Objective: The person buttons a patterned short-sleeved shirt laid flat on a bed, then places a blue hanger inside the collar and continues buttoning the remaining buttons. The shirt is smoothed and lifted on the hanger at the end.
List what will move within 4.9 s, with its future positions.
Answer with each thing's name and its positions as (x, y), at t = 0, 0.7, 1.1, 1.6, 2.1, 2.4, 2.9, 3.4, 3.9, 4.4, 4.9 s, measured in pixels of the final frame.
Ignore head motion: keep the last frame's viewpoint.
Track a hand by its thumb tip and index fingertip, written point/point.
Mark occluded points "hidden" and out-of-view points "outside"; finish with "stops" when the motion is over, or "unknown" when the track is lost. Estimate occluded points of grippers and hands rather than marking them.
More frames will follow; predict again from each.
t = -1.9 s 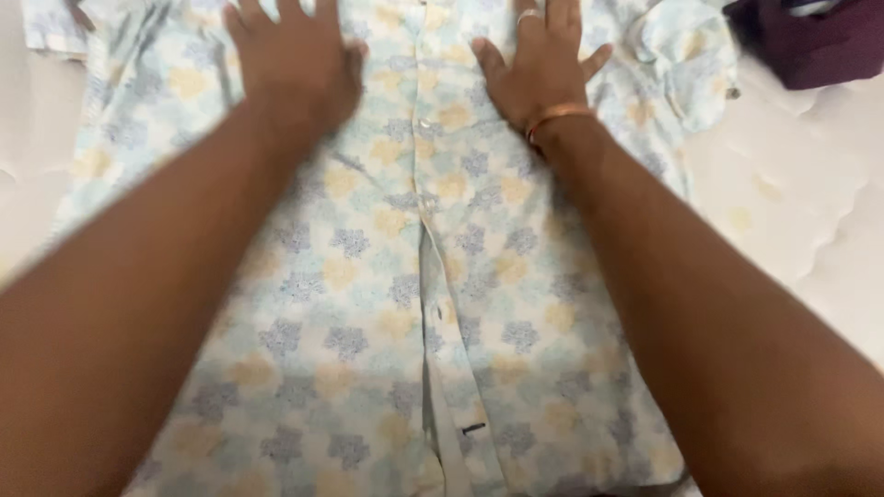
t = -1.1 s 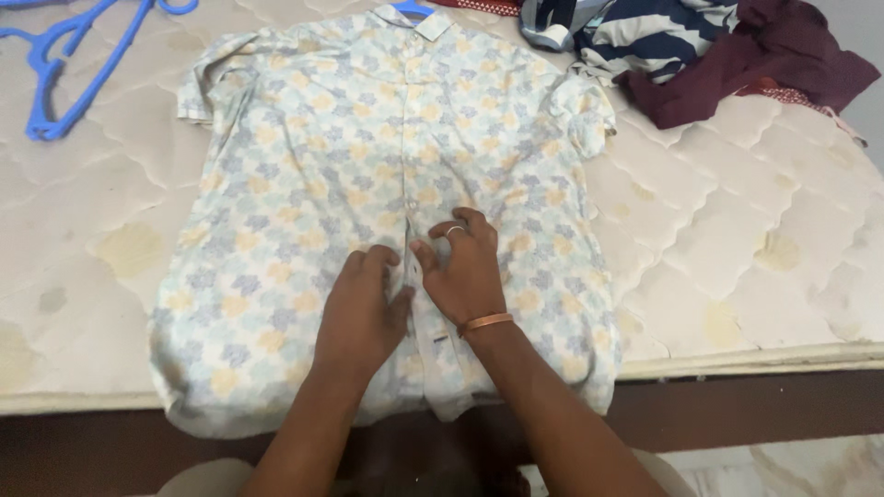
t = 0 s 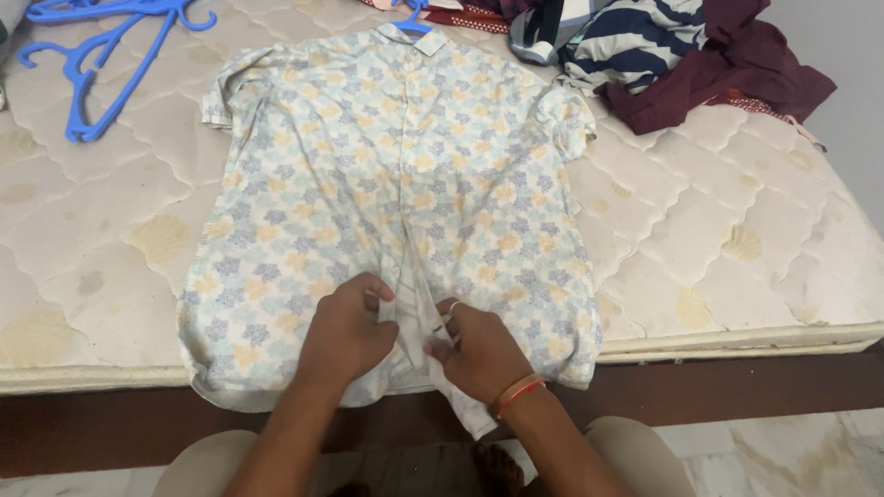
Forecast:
left hand: (388, 328)/(382, 302) (391, 276)/(387, 254) (391, 281)/(385, 258) (396, 277)/(387, 276) (398, 279)/(388, 275) (401, 280)/(388, 277) (399, 283)/(387, 283) (406, 274)/(396, 286) (404, 281)/(393, 280) (405, 279)/(400, 278) (403, 275)/(399, 278)
right hand: (426, 347)/(439, 316) (401, 282)/(417, 258) (413, 283)/(415, 267) (411, 284)/(411, 274) (412, 284)/(413, 275) (416, 281)/(410, 274) (411, 283)/(407, 275) (406, 292)/(400, 273) (408, 282)/(402, 272) (409, 271)/(408, 269) (406, 272)/(407, 269)

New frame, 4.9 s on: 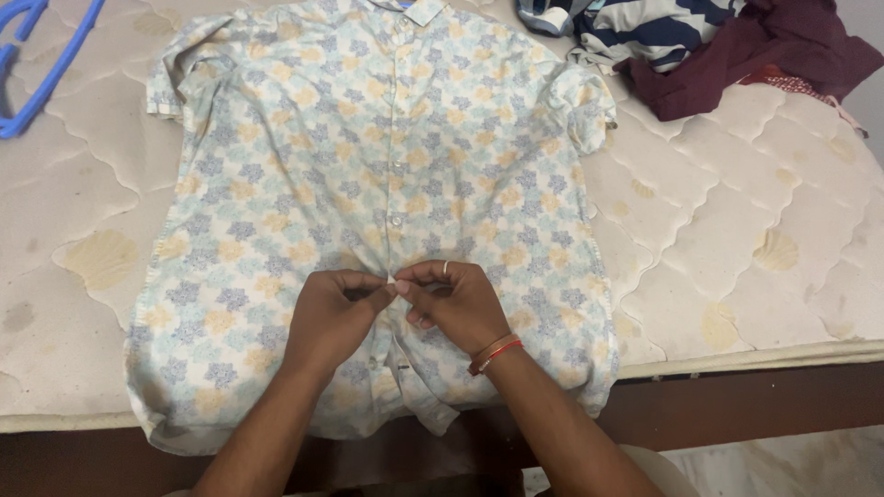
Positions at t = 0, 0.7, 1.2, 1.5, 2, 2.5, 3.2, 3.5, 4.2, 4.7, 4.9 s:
left hand: (395, 290)/(391, 290) (394, 292)/(391, 293) (391, 348)/(350, 354) (388, 356)/(367, 342) (389, 354)/(386, 344) (393, 358)/(388, 344) (395, 352)/(391, 340) (394, 343)/(390, 329) (389, 332)/(375, 322) (386, 333)/(369, 328) (336, 310)/(317, 297)
right hand: (398, 287)/(399, 281) (406, 282)/(401, 282) (402, 299)/(416, 319) (403, 361)/(424, 342) (406, 342)/(419, 329) (409, 345)/(407, 324) (413, 345)/(400, 346) (411, 350)/(406, 344) (396, 348)/(402, 345) (404, 331)/(404, 335) (455, 295)/(453, 291)

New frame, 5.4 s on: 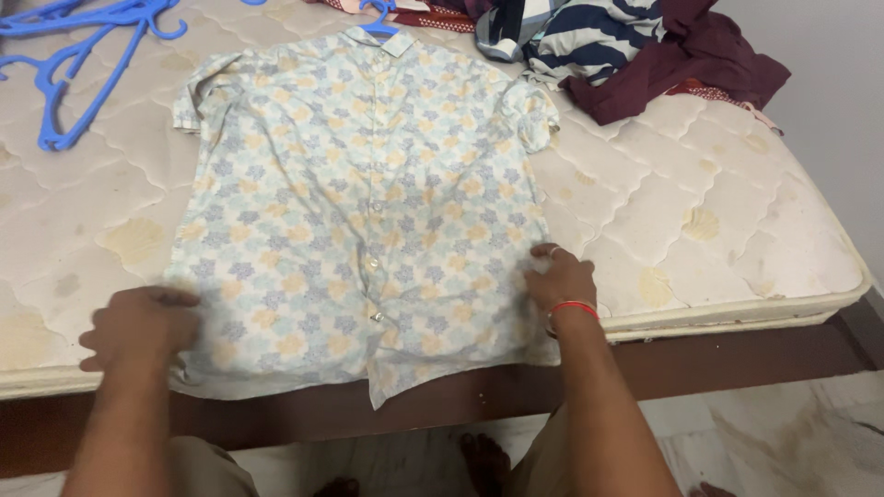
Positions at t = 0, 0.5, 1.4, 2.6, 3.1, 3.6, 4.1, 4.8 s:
patterned short-sleeved shirt: (370, 207) (387, 228) (380, 228) (367, 244) (386, 244) (380, 216) (358, 143) outside
blue plastic hanger: (380, 29) (387, 39) (381, 34) (366, 47) (384, 54) (382, 35) outside outside
left hand: (193, 329)/(187, 305) (162, 378)/(167, 367) (300, 207)/(305, 190) (241, 199)/(236, 186) (323, 118)/(321, 56) (308, 108)/(304, 62) outside unknown
right hand: (530, 274)/(537, 254) (573, 307)/(565, 299) (440, 206)/(442, 186) (487, 204)/(491, 195) (426, 123)/(447, 84) (410, 110)/(446, 63) (430, 38)/outside outside

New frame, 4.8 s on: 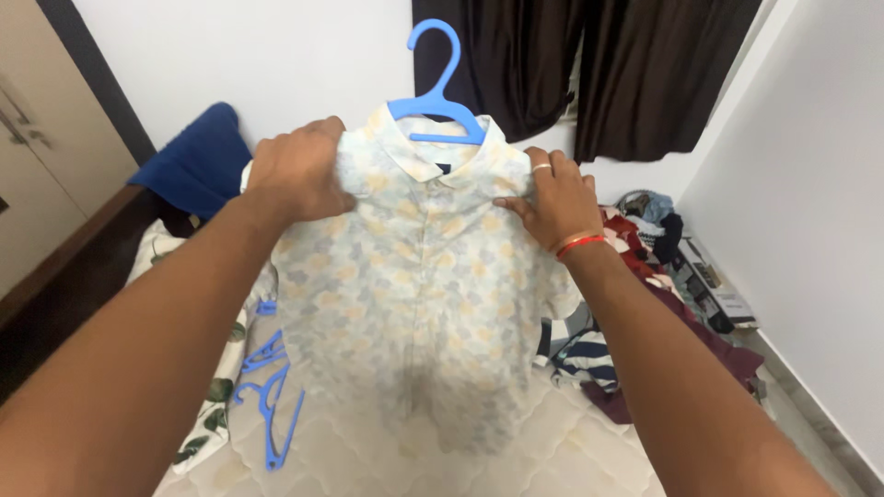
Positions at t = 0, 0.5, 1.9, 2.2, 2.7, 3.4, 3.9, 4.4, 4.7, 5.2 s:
patterned short-sleeved shirt: (421, 290) (347, 266) outside outside outside outside outside outside outside outside
blue plastic hanger: (434, 105) (330, 64) hidden hidden hidden hidden hidden outside outside outside
left hand: (349, 205)/(333, 151) (225, 184)/(190, 107) unknown
right hand: (497, 204)/(530, 154) (421, 188)/(434, 142) outside outside outside outside outside outside outside outside

